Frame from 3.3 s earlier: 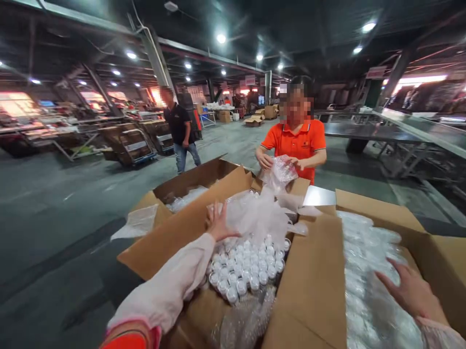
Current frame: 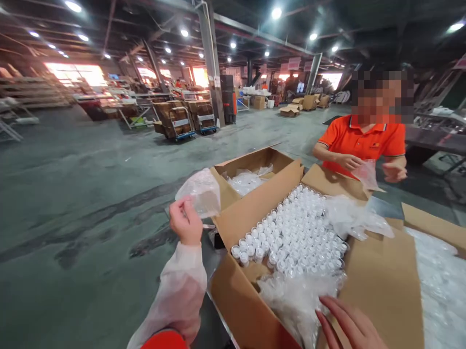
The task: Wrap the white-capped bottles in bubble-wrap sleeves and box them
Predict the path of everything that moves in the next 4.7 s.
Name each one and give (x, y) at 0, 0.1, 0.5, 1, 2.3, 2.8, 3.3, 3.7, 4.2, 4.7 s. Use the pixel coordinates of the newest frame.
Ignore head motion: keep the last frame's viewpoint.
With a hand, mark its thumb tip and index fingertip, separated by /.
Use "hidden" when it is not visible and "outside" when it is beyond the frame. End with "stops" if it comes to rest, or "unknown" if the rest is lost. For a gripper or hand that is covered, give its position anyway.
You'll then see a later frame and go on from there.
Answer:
bubble-wrap sleeve: (200, 194) (247, 220) (333, 347) outside outside outside outside outside outside outside
white-capped bottle: hidden hidden hidden (256, 262) outside outside outside outside outside outside
left hand: (189, 203)/(190, 198) (243, 242)/(251, 240) (251, 258)/(253, 258) (251, 260)/(244, 261) outside outside outside outside/(372, 340) outside outside

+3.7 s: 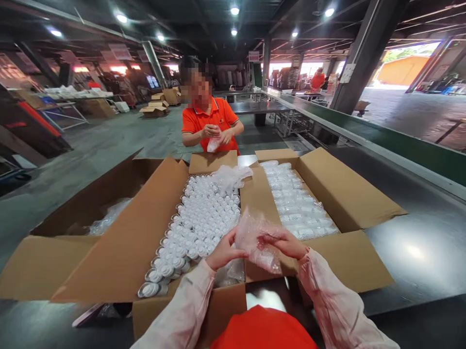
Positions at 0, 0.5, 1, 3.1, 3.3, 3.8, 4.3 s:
bubble-wrap sleeve: (256, 240) (260, 250) (263, 273) hidden hidden hidden hidden
white-capped bottle: (261, 256) (262, 267) (262, 276) hidden hidden hidden hidden
bunch of bubble-wrap sleeves: (227, 270) (227, 270) (227, 270) (227, 270) (228, 248) (210, 254) (204, 244)
left hand: (247, 259)/(248, 229) (258, 256)/(261, 254) (258, 281)/(264, 275) (208, 251)/(211, 251) (215, 255)/(215, 253) (168, 244)/(173, 243) (159, 238)/(167, 240)
right hand: (264, 237)/(260, 246) (275, 272)/(267, 232) (280, 261)/(276, 257) (285, 185)/(286, 176) (244, 232)/(239, 231) (234, 258)/(228, 248) (227, 230)/(210, 253)

